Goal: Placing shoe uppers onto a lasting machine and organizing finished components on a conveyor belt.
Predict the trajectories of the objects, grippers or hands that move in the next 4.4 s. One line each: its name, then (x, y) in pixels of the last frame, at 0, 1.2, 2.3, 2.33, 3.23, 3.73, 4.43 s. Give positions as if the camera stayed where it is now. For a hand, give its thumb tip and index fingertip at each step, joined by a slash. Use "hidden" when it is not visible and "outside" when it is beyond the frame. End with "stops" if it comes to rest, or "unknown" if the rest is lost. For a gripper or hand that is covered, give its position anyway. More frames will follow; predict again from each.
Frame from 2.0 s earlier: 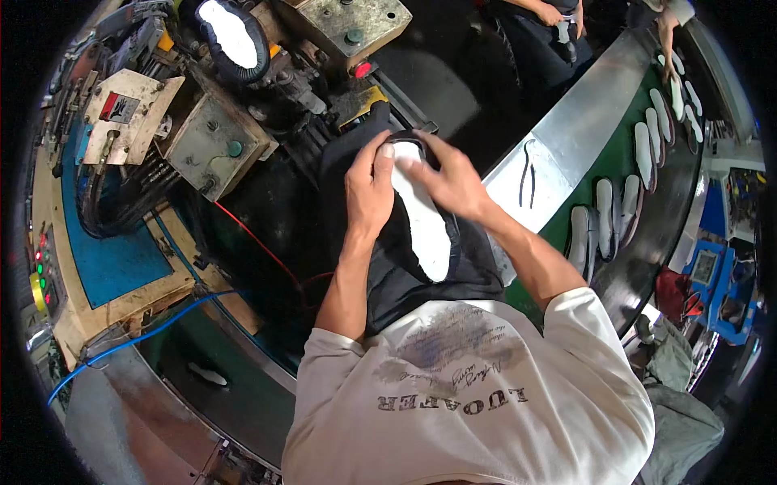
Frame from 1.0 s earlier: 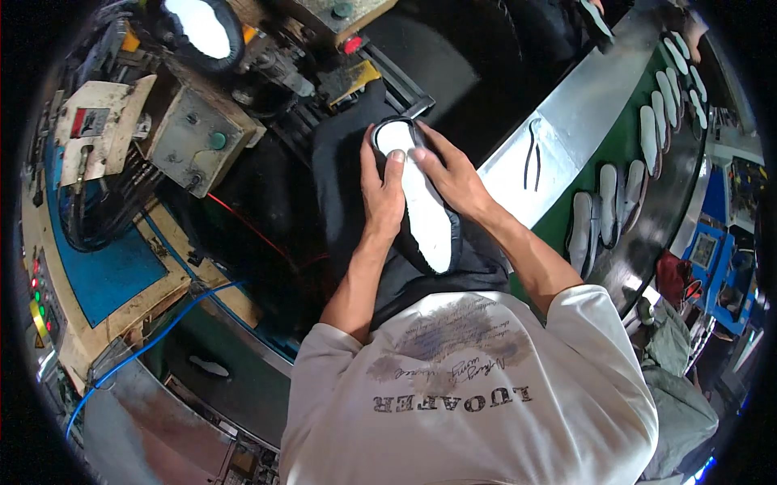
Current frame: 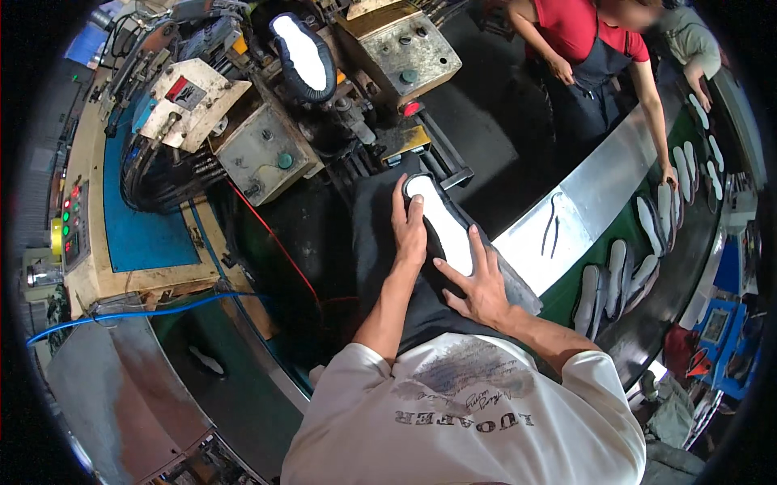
black shoe with white insole: (439, 226) (292, 44) (266, 20) (266, 19) (264, 25) stops
black shoe with white insole: (302, 57) (236, 196) (290, 145) (289, 142) (321, 161) (378, 166) (268, 295)
left hand: (419, 197)/(407, 176) (256, 239)/(221, 208) (326, 199)/(272, 175) (325, 195)/(271, 172) (324, 202)/(301, 168) (389, 236)/(351, 189) (307, 313)/(263, 304)
right hand: (450, 294)/(437, 264) (312, 96)/(292, 69) (265, 48)/(255, 30) (265, 51)/(254, 28) (372, 164)/(356, 169) (402, 192)/(401, 132) (411, 215)/(407, 201)

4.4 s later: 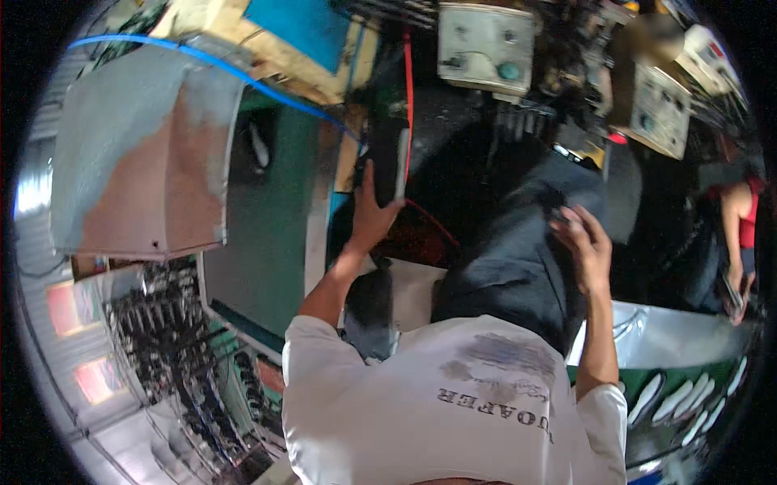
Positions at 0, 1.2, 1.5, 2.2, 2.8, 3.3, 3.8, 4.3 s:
black shoe with white insole: (388, 161) (267, 142) stops
black shoe with white insole: hidden (553, 394) (573, 393) (620, 281) (596, 287) (590, 281) (635, 296) (633, 294)
left hand: (398, 203)/(367, 162) (501, 173)/(508, 160) (590, 296)/(606, 283) (559, 273)/(569, 238) (545, 280)/(560, 251) (543, 285)/(560, 253) (611, 230)/(615, 216) (607, 231)/(614, 215)
right hand: (575, 222)/(574, 204) (534, 408)/(558, 417) (564, 392)/(570, 393) (610, 268)/(599, 262) (587, 293)/(594, 268) (571, 311)/(583, 286) (598, 259)/(613, 237) (592, 251)/(625, 234)

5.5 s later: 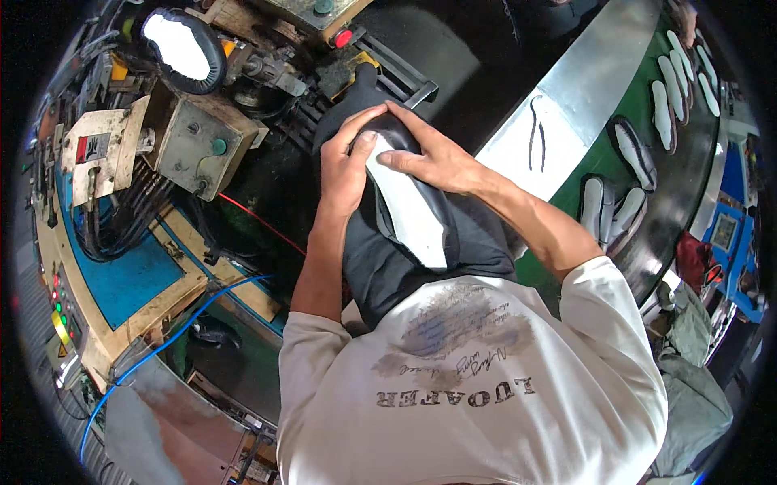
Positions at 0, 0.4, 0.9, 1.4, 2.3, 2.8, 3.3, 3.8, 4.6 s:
black shoe with white insole: (181, 48) (181, 48) (181, 48) (181, 48) (181, 48) (158, 84) (201, 240) (236, 232) (275, 154)
black shoe with white insole: (408, 200) (413, 201) (411, 198) (406, 186) (404, 151) (202, 15) (170, 28) (156, 38) (119, 26)
left hand: (374, 133)/(383, 110) (374, 134)/(378, 111) (382, 153)/(367, 127) (404, 224)/(398, 189) (323, 120)/(328, 110) (150, 115)/(170, 89) (200, 265)/(217, 229) (229, 273)/(267, 217) (259, 179)/(294, 155)
right hand: (380, 165)/(390, 106) (381, 156)/(385, 110) (384, 150)/(384, 117) (432, 243)/(428, 181) (443, 226)/(418, 195) (268, 84)/(221, 49) (210, 81)/(181, 56) (196, 92)/(173, 61) (140, 58)/(128, 40)

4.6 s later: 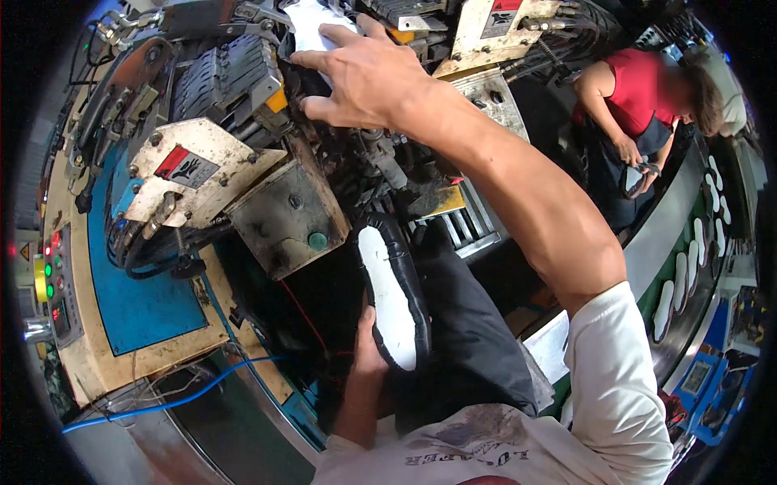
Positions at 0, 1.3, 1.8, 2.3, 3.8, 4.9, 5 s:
black shoe with white insole: (392, 295) (504, 365) (491, 353) (466, 413) hidden (286, 457) (286, 457)
black shoe with white insole: (318, 30) hidden hidden hidden (418, 214) stops
black shoe with white insole: (589, 407) (589, 407) (589, 407) (589, 407) (559, 405) (533, 371) (513, 372)
left hand: (362, 307)/(397, 292) (492, 386)/(459, 331) (480, 381)/(447, 333) (450, 380)/(417, 352) (407, 309)/(402, 285) (485, 356)/(495, 329) (476, 374)/(483, 338)
right hand: (309, 100)/(300, 52) (511, 365)/(512, 291) (468, 383)/(493, 312) (456, 418)/(480, 395) (545, 431)/(571, 428) (542, 347)/(527, 327) (525, 352)/(512, 333)

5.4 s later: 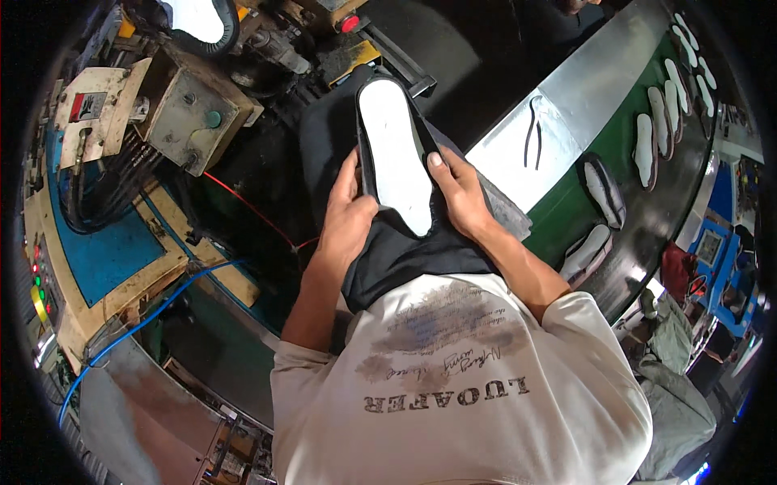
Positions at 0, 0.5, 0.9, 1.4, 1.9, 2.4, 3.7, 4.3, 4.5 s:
black shoe with white insole: (396, 155) (384, 167) (369, 170) (375, 170) (395, 169) (396, 169) (342, 144) (399, 165) (401, 172)
left hand: (379, 198)/(367, 145) (361, 133)/(353, 104) (354, 141)/(332, 117) (342, 150)/(331, 117) (345, 131)/(355, 107) (372, 134)/(362, 99) (362, 180)/(334, 139) (405, 214)/(389, 162) (406, 221)/(392, 166)
right hand: (433, 155)/(423, 147) (375, 158)/(389, 95) (361, 164)/(371, 101) (381, 170)/(361, 82) (381, 138)/(367, 92) (391, 131)/(379, 96) (395, 170)/(393, 120) (444, 181)/(432, 150) (448, 203)/(426, 155)

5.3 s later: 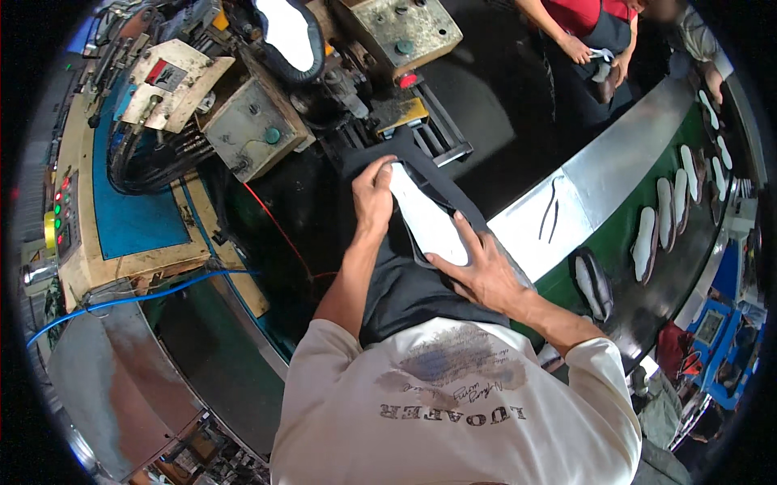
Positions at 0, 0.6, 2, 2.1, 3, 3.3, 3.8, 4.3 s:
black shoe with white insole: (289, 36) (286, 28) (302, 186) (307, 171) (298, 136) (351, 165) (395, 195) (405, 207)
black shoe with white insole: (427, 216) (445, 116) outside outside hidden hidden hidden hidden
left hand: (388, 167)/(395, 159) (266, 40)/(284, 36) (288, 211)/(307, 190) (293, 200)/(306, 176) (299, 167)/(301, 141) (349, 186)/(345, 156) (397, 215)/(372, 182) (411, 230)/(382, 197)
right hand: (459, 279)/(430, 259) (461, 202)/(444, 153) (273, 43)/(254, 15) (265, 35)/(250, 8) (310, 95)/(313, 74) (386, 174)/(385, 157) (423, 210)/(424, 193) (545, 224)/(562, 220)

